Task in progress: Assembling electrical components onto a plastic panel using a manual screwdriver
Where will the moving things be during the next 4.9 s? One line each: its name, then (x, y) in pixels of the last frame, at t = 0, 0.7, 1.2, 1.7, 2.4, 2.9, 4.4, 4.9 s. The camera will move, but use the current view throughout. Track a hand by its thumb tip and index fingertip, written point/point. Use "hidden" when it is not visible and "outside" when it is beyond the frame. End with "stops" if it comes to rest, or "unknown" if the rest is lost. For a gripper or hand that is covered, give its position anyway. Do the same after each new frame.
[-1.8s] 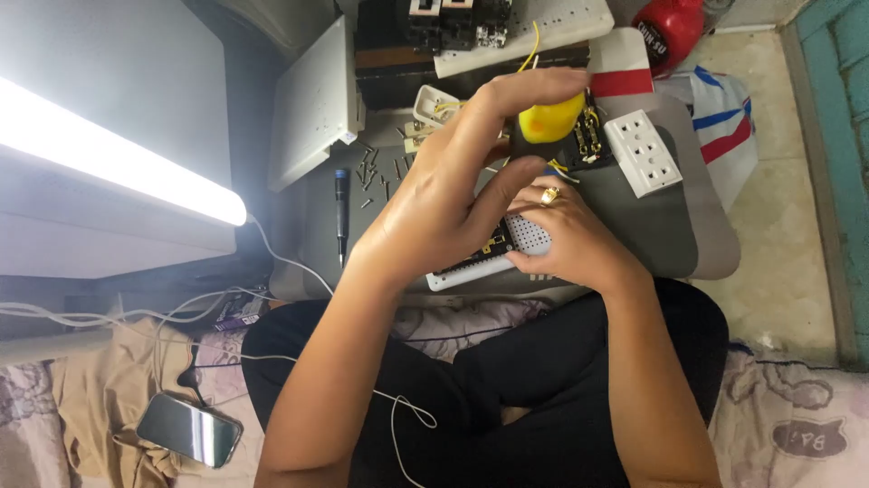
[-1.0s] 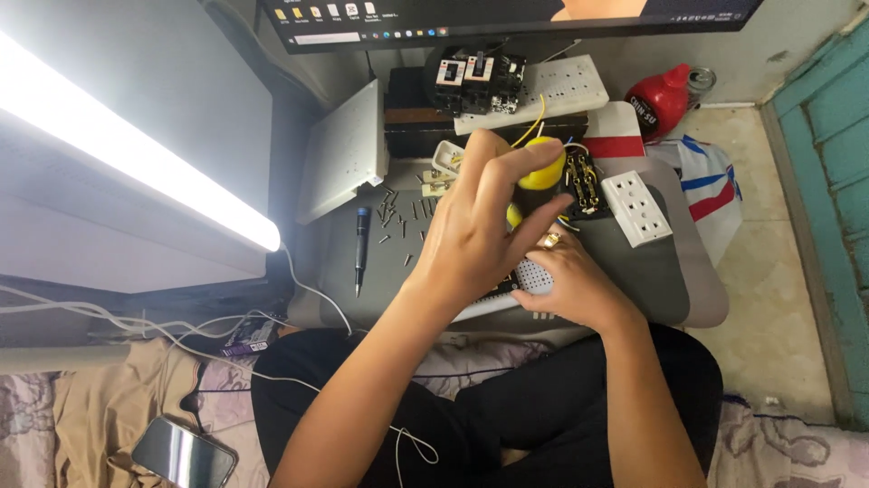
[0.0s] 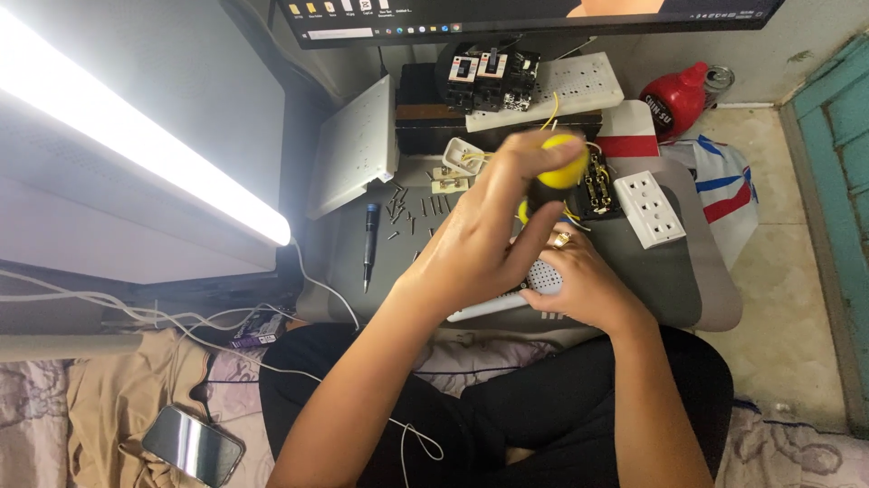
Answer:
yellow and black screwdriver: (543, 198) (547, 191) (555, 199) (546, 207) (561, 206) (547, 198) (549, 213) (572, 205)
left hand: (549, 202)/(568, 152) (552, 195)/(581, 142) (567, 203)/(593, 161) (584, 203)/(577, 150) (593, 206)/(598, 151) (588, 191)/(566, 137) (591, 207)/(583, 158) (584, 213)/(612, 166)

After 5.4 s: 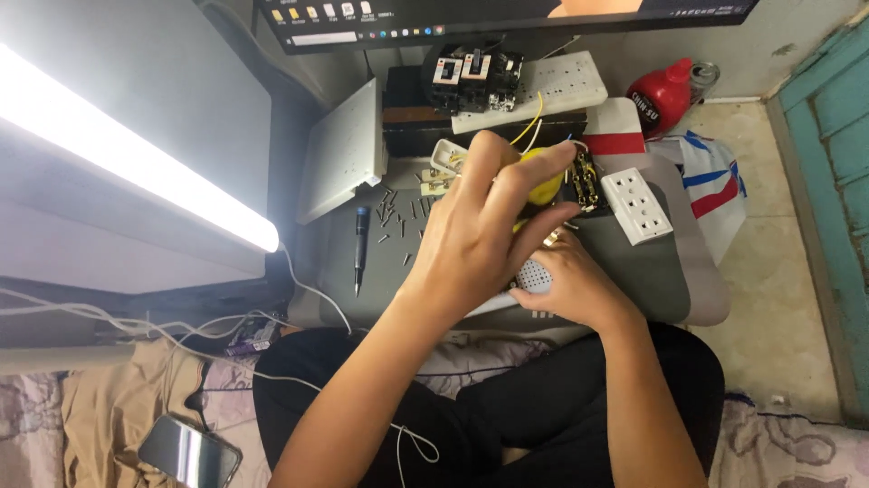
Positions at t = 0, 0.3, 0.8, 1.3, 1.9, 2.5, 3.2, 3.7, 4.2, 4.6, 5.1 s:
yellow and black screwdriver: (532, 207) (541, 200) (543, 202) (551, 204) (525, 204) (542, 202) (549, 201) (539, 211) (545, 202) (541, 208) (523, 207)
left hand: (569, 205)/(559, 147) (574, 212)/(569, 157) (550, 202)/(573, 145) (563, 207)/(591, 165) (565, 196)/(553, 152) (554, 199)/(586, 153) (552, 203)/(594, 146) (575, 213)/(563, 155) (553, 206)/(577, 153) (573, 205)/(564, 154) (543, 216)/(537, 160)

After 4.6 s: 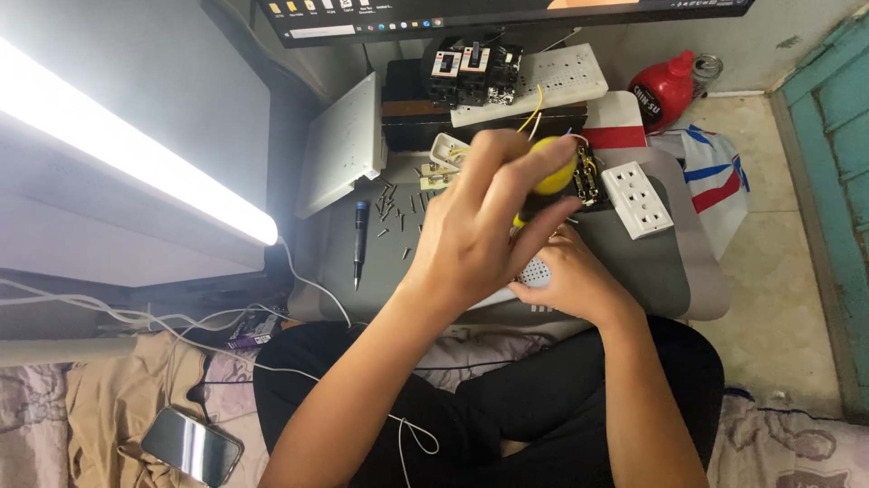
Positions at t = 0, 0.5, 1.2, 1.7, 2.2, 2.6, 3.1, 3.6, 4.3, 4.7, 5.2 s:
yellow and black screwdriver: (536, 199) (519, 199) (361, 227) (344, 231) (333, 229) (335, 229) (425, 214) (514, 207) (538, 213) (542, 216) (527, 223)
black socket base with brass contacts: hidden hidden (436, 252) (419, 258) (411, 256) (411, 256) (450, 254) (510, 261) (507, 263) (511, 265) (486, 257)
white perforated plastic panel: (531, 277) (531, 271) (509, 274) (510, 272) (510, 272) (510, 272) (510, 272) (510, 272) (510, 272) (510, 272) (514, 266)
left hand: (569, 196)/(559, 144) (539, 208)/(533, 150) (353, 241)/(280, 221) (343, 245)/(277, 219) (326, 239)/(259, 219) (333, 241)/(265, 218) (424, 235)/(364, 187) (522, 228)/(488, 168) (521, 222)/(535, 170) (527, 226)/(538, 172) (548, 238)/(533, 181)
right hand: (513, 285)/(511, 259) (509, 273)/(508, 254) (499, 245)/(492, 247) (498, 246)/(492, 252) (465, 206)/(464, 207) (453, 204)/(461, 210) (491, 273)/(478, 258) (507, 276)/(506, 265) (505, 279)/(517, 269) (505, 277)/(521, 272) (506, 276)/(512, 266)

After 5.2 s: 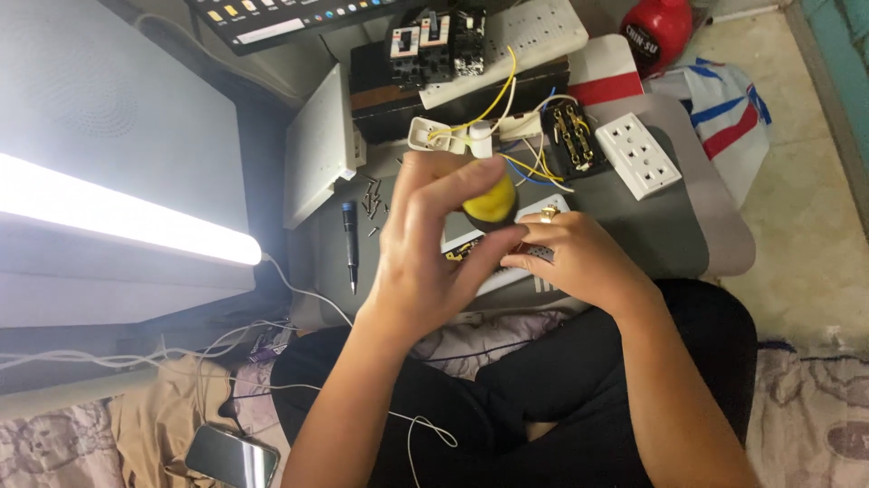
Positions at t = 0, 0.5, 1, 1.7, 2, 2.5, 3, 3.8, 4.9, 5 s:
yellow and black screwdriver: (492, 214) (493, 221) (487, 215) (487, 228) (501, 225) (507, 225) (502, 221) (503, 222) (520, 219) (508, 225)
black socket base with brass contacts: (464, 252) (472, 248) (472, 244) (480, 246) (484, 250) hidden hidden hidden hidden hidden
white perforated plastic panel: (513, 247) (525, 249) (525, 248) (532, 253) (536, 256) hidden hidden hidden hidden hidden
left hand: (520, 226)/(489, 167) (519, 236)/(497, 174) (511, 222)/(491, 165) (533, 223)/(485, 177) (526, 236)/(517, 176) (544, 228)/(524, 169) (540, 218)/(512, 167) (557, 206)/(510, 166) (538, 224)/(546, 163) (555, 215)/(526, 167)
right hand: (502, 262)/(508, 250) (505, 265)/(486, 230) (509, 267)/(523, 242) (512, 266)/(504, 214) (514, 263)/(511, 240) (517, 263)/(511, 222) (516, 260)/(511, 224) (517, 256)/(512, 227) (519, 249)/(513, 230) (520, 247)/(513, 230)

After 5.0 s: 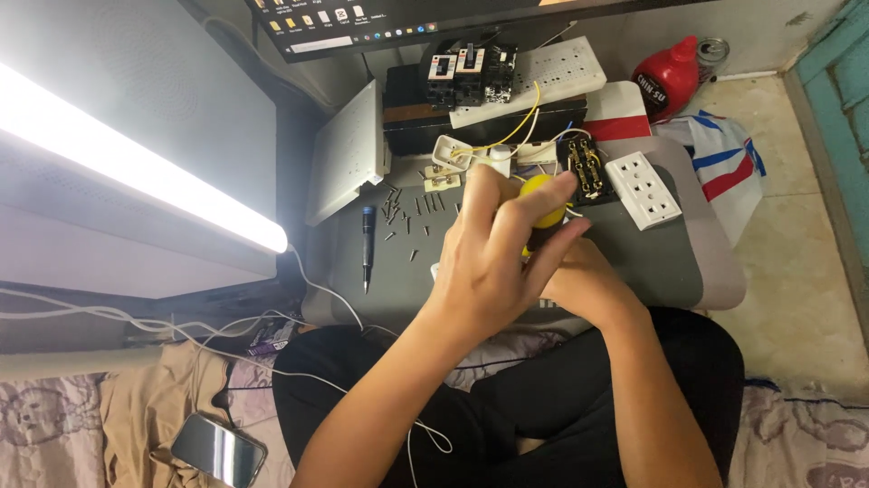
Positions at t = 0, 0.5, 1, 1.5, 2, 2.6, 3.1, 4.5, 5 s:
yellow and black screwdriver: (538, 228) (530, 218) (530, 229) (538, 225) (456, 195) (379, 227) (329, 269) (465, 221) (499, 232)
black socket base with brass contacts: hidden hidden hidden hidden (490, 261) (495, 239) (517, 217) (606, 255) (562, 249)
left hand: (580, 223)/(560, 178) (570, 209)/(544, 167) (573, 214)/(541, 178) (573, 233)/(567, 174) (447, 197)/(422, 145) (328, 233)/(263, 211) (300, 245)/(266, 217) (437, 260)/(440, 189) (520, 270)/(496, 221)
right hand: (532, 260)/(526, 245) (529, 260)/(523, 249) (525, 261)/(517, 255) (531, 274)/(527, 248) (516, 274)/(532, 247) (519, 254)/(536, 225) (563, 212)/(566, 198) (623, 196)/(594, 203) (608, 208)/(583, 203)

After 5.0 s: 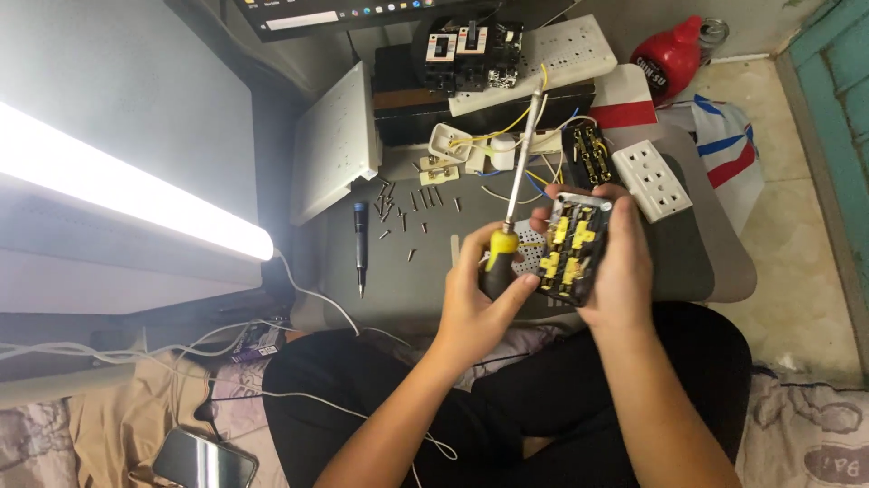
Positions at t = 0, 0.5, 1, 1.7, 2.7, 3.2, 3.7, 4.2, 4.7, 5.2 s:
yellow and black screwdriver: (506, 233) (504, 232) (484, 258) (454, 259) (432, 316) (435, 323) (434, 327) (434, 331) (432, 332) (440, 343)
black socket base with brass contacts: (573, 249) (579, 245) (614, 236) (580, 247) (539, 260) (541, 264) (533, 260) stops
white perforated plastic panel: (538, 251) (538, 251) (538, 251) (538, 251) (574, 245) stops
left hand: (531, 274)/(503, 221) (507, 269)/(494, 221) (471, 276)/(473, 253) (397, 256)/(445, 250) (415, 337)/(420, 304) (427, 349)/(425, 308) (420, 358)/(414, 339) (424, 361)/(413, 342) (419, 368)/(408, 346) (437, 380)/(421, 366)
right hand: (624, 205)/(596, 199) (625, 204)/(590, 197) (665, 192)/(636, 203) (598, 199)/(556, 207) (549, 224)/(530, 244) (544, 232)/(537, 250) (536, 235)/(537, 254) (538, 235)/(548, 251) stops

